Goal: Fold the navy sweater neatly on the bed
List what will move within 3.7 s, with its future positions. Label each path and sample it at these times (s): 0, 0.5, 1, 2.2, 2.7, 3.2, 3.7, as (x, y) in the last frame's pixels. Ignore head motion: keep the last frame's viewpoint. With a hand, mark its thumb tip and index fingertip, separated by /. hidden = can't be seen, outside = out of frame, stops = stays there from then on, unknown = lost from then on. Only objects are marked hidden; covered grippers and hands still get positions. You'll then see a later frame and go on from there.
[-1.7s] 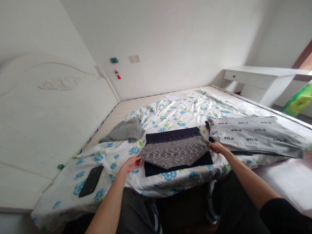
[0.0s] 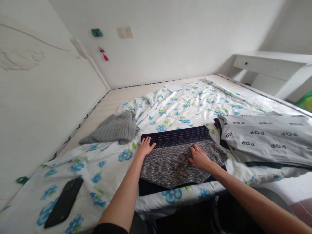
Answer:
right hand: (190, 158)/(189, 147) (156, 144)/(154, 137) (171, 141)/(172, 134) unknown

